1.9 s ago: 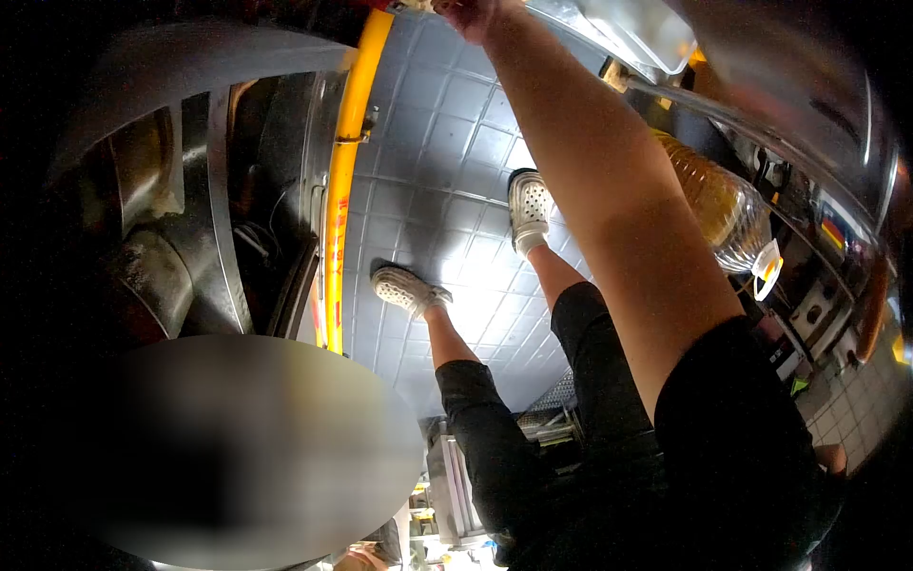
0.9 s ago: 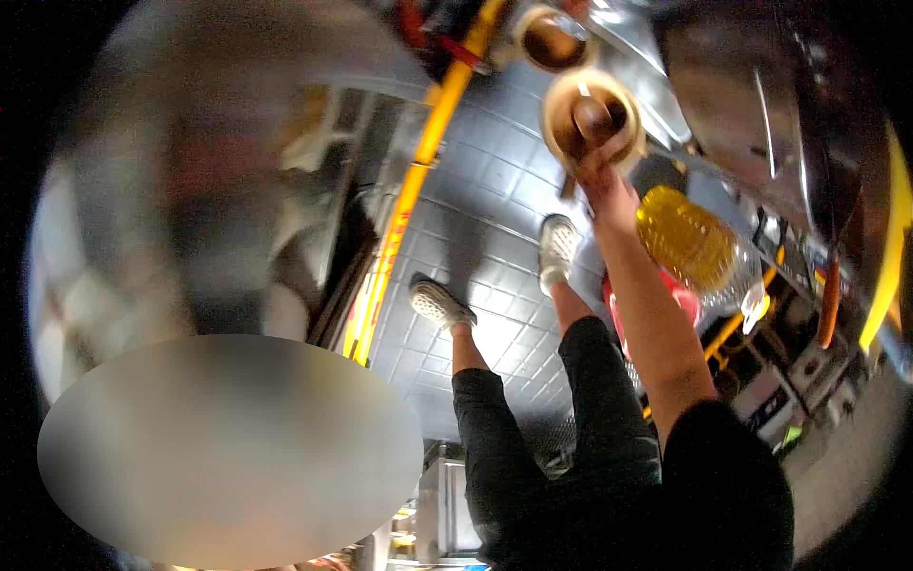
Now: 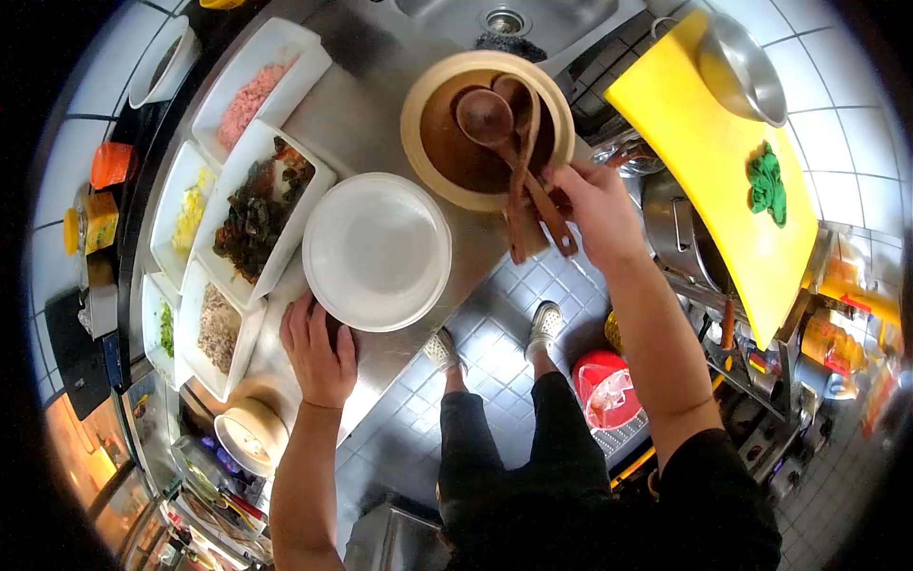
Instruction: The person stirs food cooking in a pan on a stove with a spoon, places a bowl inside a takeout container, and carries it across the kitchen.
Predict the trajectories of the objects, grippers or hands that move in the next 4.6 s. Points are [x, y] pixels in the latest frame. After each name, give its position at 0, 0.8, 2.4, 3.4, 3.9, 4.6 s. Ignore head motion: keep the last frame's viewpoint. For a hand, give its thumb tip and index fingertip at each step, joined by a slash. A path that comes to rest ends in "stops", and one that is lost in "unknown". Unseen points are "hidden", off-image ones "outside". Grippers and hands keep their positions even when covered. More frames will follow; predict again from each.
beige clay pot with handle: [486, 131] [468, 123] stops
wooden ladle with round bowl: [514, 160] [474, 164] stops
dark wooden spoon: [524, 164] [498, 183] hidden hidden hidden [580, 188]
right hand: [554, 167]/[545, 187] [525, 163]/[497, 148] unknown

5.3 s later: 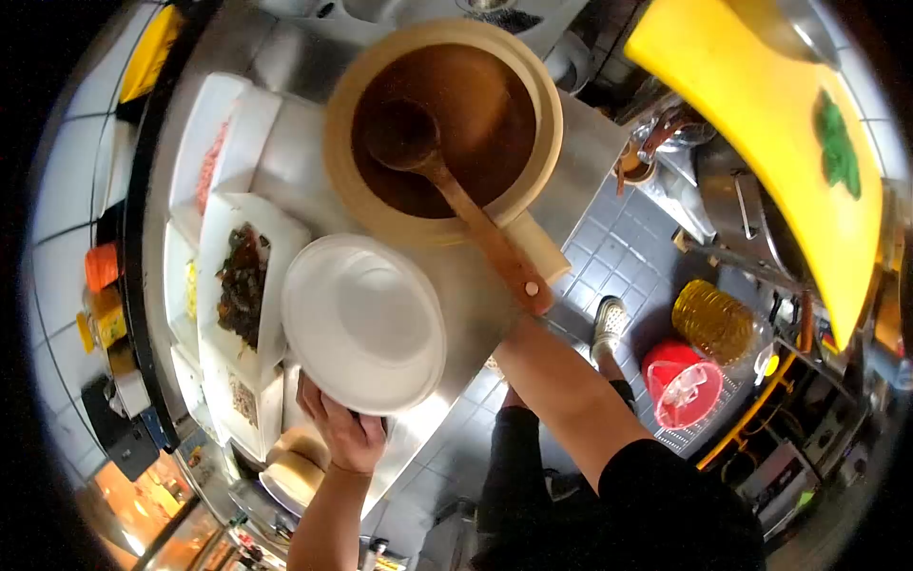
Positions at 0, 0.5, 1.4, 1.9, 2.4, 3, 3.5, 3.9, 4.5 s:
beige clay pot with handle: [442, 133] [442, 133] [442, 133] [431, 126] outside hidden [373, 313] [391, 326] [375, 331]
wooden ladle with round bowl: [454, 193] [454, 193] [454, 193] [401, 131] hidden hidden [366, 340] [360, 384] [355, 346]
red plastic lid: hidden [609, 347] [796, 186] [869, 120] [853, 154] [813, 116] [460, 68] [278, 118] [292, 121]
white plastic takeout container: [364, 324] [364, 324] [312, 436] [313, 449] stops
left hand: [372, 401]/[332, 364] [351, 412]/[305, 381] [342, 495]/[304, 474] [551, 197]/[492, 171] outside unknown
right hand: [455, 236]/[463, 215] [644, 363]/[656, 344] [828, 229]/[835, 199] [881, 170]/[879, 152] [865, 203]/[863, 185] [841, 163]/[834, 136] [532, 53]/[528, 21] [405, 224]/[398, 155] [355, 171]/[330, 141]

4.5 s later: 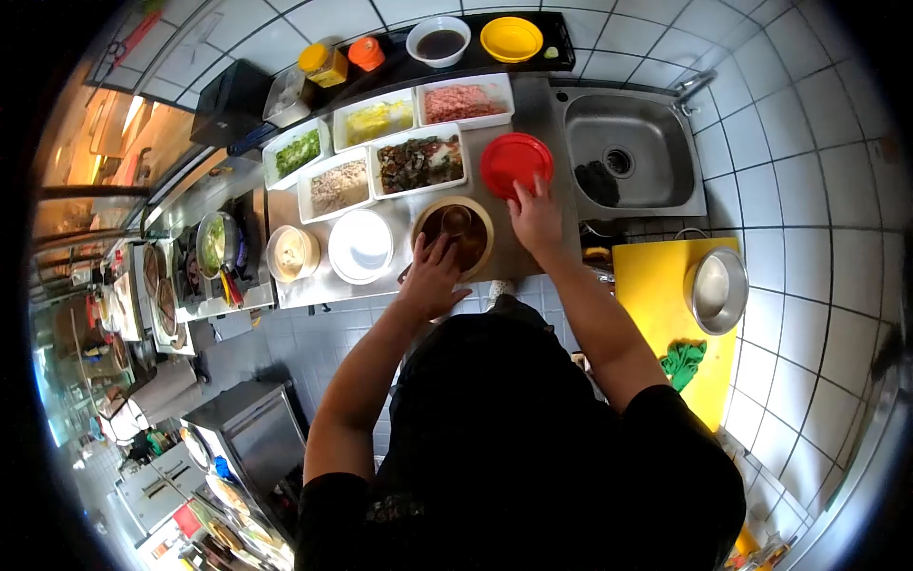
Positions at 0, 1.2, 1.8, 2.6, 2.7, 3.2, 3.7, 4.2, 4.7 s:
beige clay pot with handle: [455, 237] [436, 239] [429, 233] stops
wooden ladle with round bowl: [445, 234] [409, 232] [402, 229] [411, 213] stops
red plastic lid: [516, 166] [500, 174] stops
metal ladle with yellow handle: [222, 271] [222, 271] [222, 271] [222, 271] [222, 271] [222, 271] [222, 271] [199, 275] [202, 284]
left hand: [469, 292]/[457, 264] [362, 295]/[354, 277] [371, 247]/[372, 240] [427, 285]/[427, 272] [430, 278]/[428, 270] [375, 296]/[352, 269] [223, 328]/[205, 307] [203, 307]/[200, 300] [206, 323]/[202, 312]
right hand: [515, 203]/[518, 186] [465, 229]/[462, 204] [466, 228]/[475, 199] [509, 222]/[510, 196] [505, 211]/[506, 187] [489, 248]/[494, 215] [502, 267]/[525, 242] [366, 314]/[379, 293] [301, 271]/[300, 245]

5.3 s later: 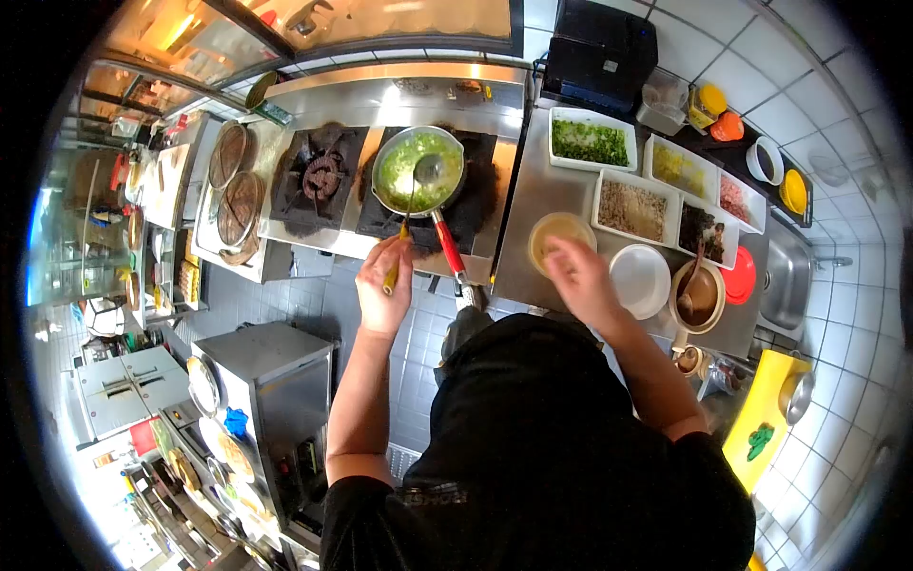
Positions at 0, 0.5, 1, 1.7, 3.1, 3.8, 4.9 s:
metal ladle with yellow handle: [409, 207] [381, 202] [389, 206] [367, 211] [370, 193] [388, 215] [389, 207]
left hand: [403, 251]/[406, 240] [364, 227]/[365, 221] [381, 241]/[384, 227] [329, 227]/[336, 223] [348, 213]/[354, 209] [354, 241]/[361, 234] [379, 224]/[373, 225]
right hand: [551, 265]/[554, 238] [441, 261]/[448, 265] [441, 263]/[448, 268] [444, 263]/[449, 266] [444, 263]/[448, 264] [433, 267]/[439, 265] [526, 282]/[531, 259]

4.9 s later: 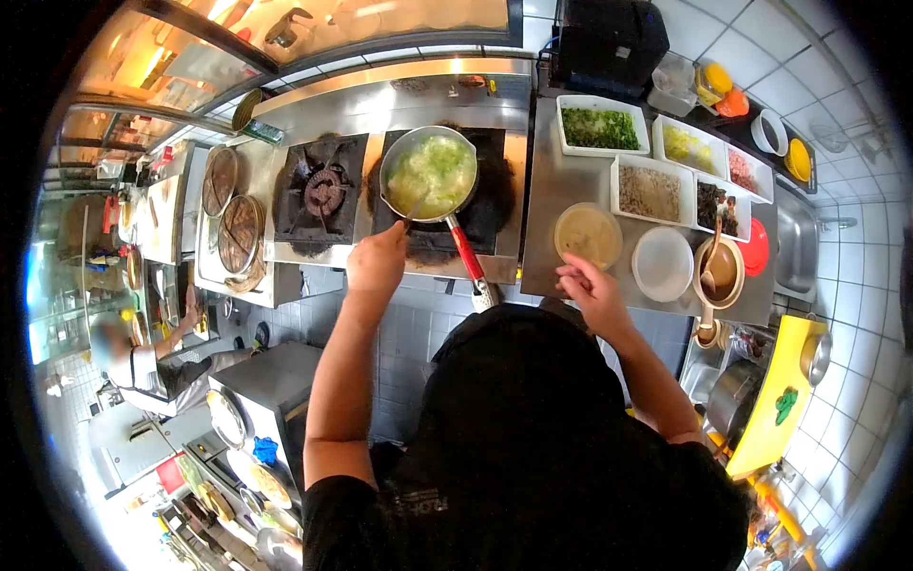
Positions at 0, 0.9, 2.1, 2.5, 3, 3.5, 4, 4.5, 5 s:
metal ladle with yellow handle: [408, 217] [408, 221] [404, 208] [395, 206] [404, 220] [393, 216] [438, 210] [413, 218] [446, 191]
left hand: [403, 237]/[396, 238] [395, 240]/[391, 240] [394, 224]/[387, 226] [388, 224]/[381, 225] [387, 228]/[381, 232] [379, 249]/[376, 241] [441, 275]/[448, 255] [415, 289]/[422, 268] [426, 252]/[421, 235]
right hand: [563, 281]/[564, 256] [646, 289]/[644, 273] [650, 282]/[649, 267] [651, 283]/[650, 268] [642, 282]/[643, 267] [634, 296]/[637, 283] [619, 318]/[628, 302] [701, 258]/[709, 247] [732, 199]/[735, 191]

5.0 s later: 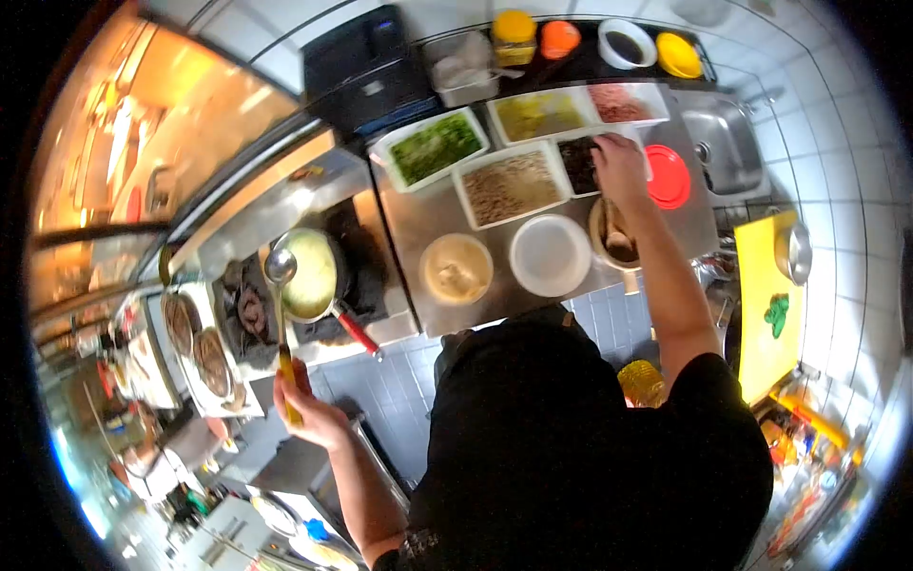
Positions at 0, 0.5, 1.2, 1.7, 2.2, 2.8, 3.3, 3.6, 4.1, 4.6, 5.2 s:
metal ladle with yellow handle: [282, 325] [553, 144] [548, 149] [526, 131] [467, 188] [312, 313] [416, 244] [440, 186] [425, 172] [404, 185] [401, 190]
left hand: [287, 384]/[283, 367] [533, 215]/[538, 198] [545, 205]/[552, 183] [493, 138]/[498, 136] [410, 231]/[420, 224] [361, 346]/[350, 333] [432, 289]/[430, 266] [488, 212]/[477, 210] [396, 177]/[404, 174] [364, 212]/[374, 204] [360, 216]/[370, 209]
right hand: [597, 150]/[598, 139] [585, 137]/[590, 137] [581, 134]/[579, 126] [582, 133]/[582, 125] [603, 139]/[602, 129] [550, 164]/[547, 143] [492, 165]/[486, 145] [498, 162]/[486, 144] [499, 165]/[486, 144] [523, 171]/[515, 148] [564, 186]/[556, 163]

